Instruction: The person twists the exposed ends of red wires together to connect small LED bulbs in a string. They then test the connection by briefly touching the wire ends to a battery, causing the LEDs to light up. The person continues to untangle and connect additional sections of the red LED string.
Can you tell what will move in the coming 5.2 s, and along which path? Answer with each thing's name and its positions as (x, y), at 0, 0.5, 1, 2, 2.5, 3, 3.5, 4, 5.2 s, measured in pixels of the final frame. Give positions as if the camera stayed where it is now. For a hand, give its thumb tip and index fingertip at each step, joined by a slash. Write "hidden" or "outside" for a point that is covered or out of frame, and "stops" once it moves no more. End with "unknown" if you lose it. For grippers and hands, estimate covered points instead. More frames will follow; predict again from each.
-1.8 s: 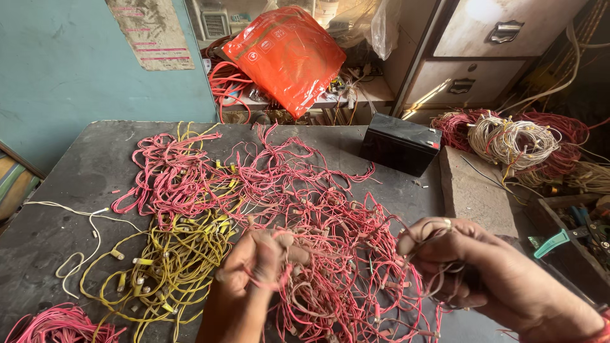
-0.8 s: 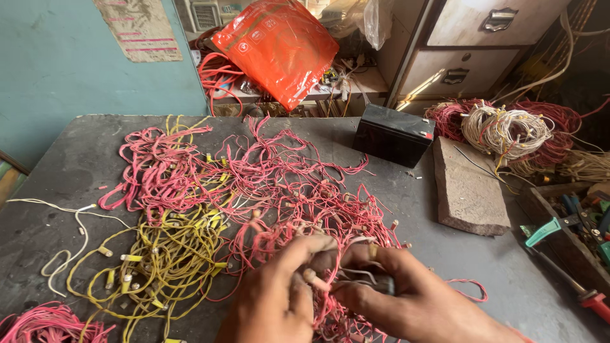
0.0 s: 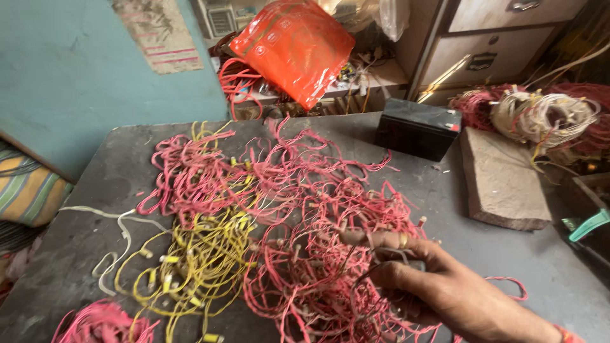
tangled red LED light string: (329, 267) (331, 276) (345, 264) (363, 265) (368, 262) (364, 258) (365, 253) (370, 257) (368, 263)
left hand: (327, 298)/(320, 258) (333, 308)/(314, 264) (313, 272)/(276, 241) (312, 229)/(318, 239) (336, 266)/(325, 208) (347, 239)/(326, 193) (357, 260)/(357, 244) (354, 261)/(334, 190) (399, 330)/(323, 198)
right hand: (378, 277)/(350, 239) (392, 261)/(367, 237) (403, 268)/(381, 253) (509, 198)/(491, 204) (510, 212)/(488, 220) (392, 300)/(380, 275) (399, 280)/(401, 265) (395, 271)/(385, 258) (411, 249)/(405, 249)

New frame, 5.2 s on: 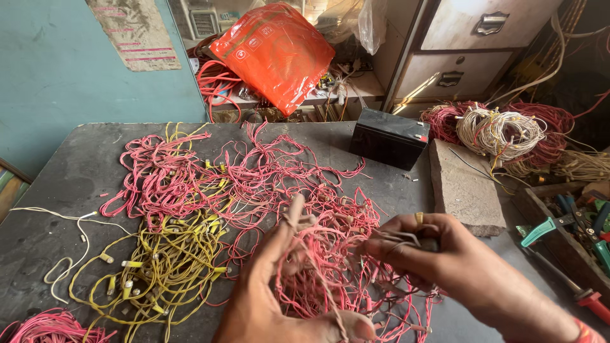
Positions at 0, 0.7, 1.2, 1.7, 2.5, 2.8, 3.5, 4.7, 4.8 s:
tangled red LED light string: (338, 267) (340, 266) (333, 260) (346, 255) (273, 179) (255, 208) stops
left hand: (365, 332)/(296, 202) (356, 325)/(306, 225) (234, 238)/(223, 230) (332, 280)/(311, 233) (280, 233)/(255, 153) (309, 277)/(283, 227) (308, 286)/(301, 227) (332, 278)/(291, 190) (329, 281)/(293, 188)
right hand: (381, 254)/(375, 253) (467, 245)/(437, 246) (459, 179)/(431, 178) (519, 144)/(492, 140) (570, 129)/(550, 127) (461, 201)/(448, 204) (386, 241)/(378, 214) (340, 277)/(361, 272) (351, 255)/(372, 271)

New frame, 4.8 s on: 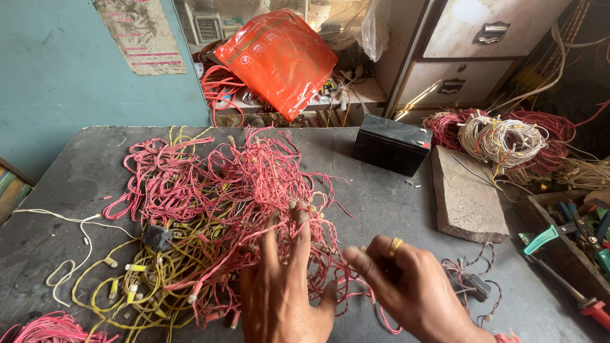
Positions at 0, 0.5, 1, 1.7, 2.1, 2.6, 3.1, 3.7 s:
left hand: (331, 287)/(297, 193) (325, 289)/(292, 192) (332, 286)/(308, 219) (321, 252)/(260, 212) (314, 251)/(250, 205) (327, 285)/(304, 256) (292, 280)/(251, 279) (324, 325)/(327, 312)
right hand: (354, 261)/(374, 278) (355, 253)/(357, 252) (357, 266)/(352, 264) (385, 236)/(380, 237) (410, 232)/(399, 223) (377, 245)/(369, 233) (359, 269)/(366, 267) (362, 284)/(353, 295)

